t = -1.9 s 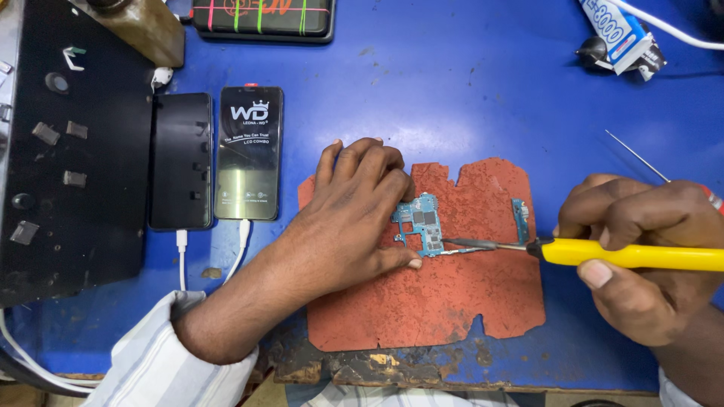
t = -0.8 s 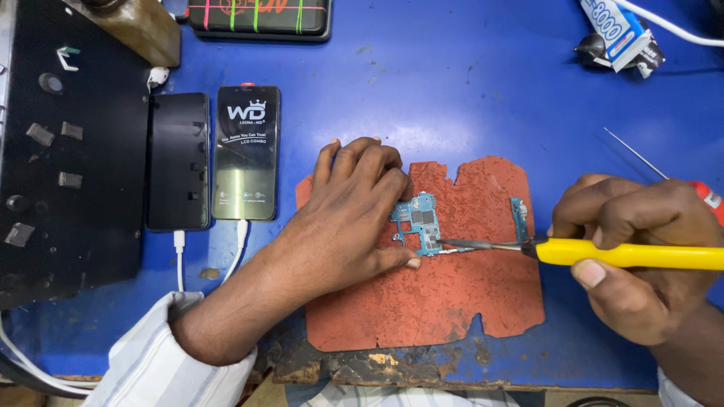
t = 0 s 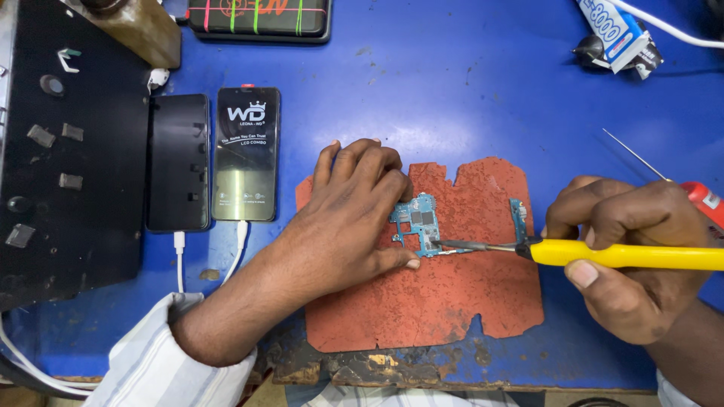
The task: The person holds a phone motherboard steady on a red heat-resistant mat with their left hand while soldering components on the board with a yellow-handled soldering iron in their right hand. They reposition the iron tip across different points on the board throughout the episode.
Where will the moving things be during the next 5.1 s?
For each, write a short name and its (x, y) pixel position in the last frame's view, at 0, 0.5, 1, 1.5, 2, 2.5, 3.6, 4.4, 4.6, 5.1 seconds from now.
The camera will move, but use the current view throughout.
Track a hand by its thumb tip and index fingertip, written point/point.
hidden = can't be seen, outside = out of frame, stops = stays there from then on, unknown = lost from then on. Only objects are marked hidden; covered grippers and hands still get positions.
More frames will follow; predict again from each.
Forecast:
right hand: (575, 258)/(600, 227) (571, 254)/(597, 223) (569, 252)/(600, 219) (571, 250)/(601, 219) (572, 249)/(605, 217) (574, 246)/(606, 217) (569, 243)/(600, 209) stops

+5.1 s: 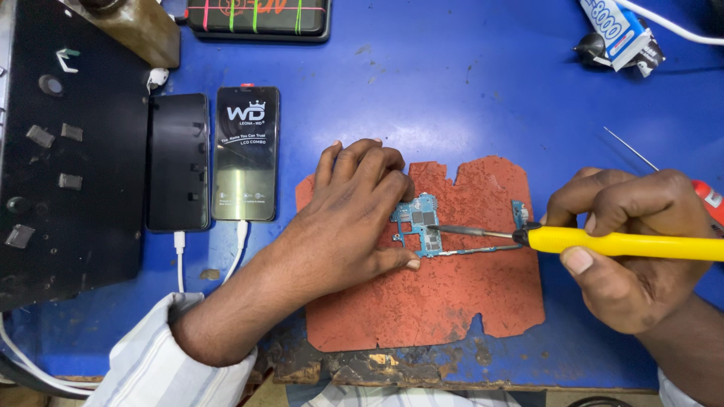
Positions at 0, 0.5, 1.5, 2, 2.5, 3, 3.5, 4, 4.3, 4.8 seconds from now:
right hand: (570, 241)/(605, 211) (561, 242)/(595, 212) (575, 239)/(612, 213) (574, 239)/(612, 212) (575, 239)/(610, 212) (585, 244)/(617, 217) (586, 247)/(619, 217) (579, 244)/(614, 214) stops

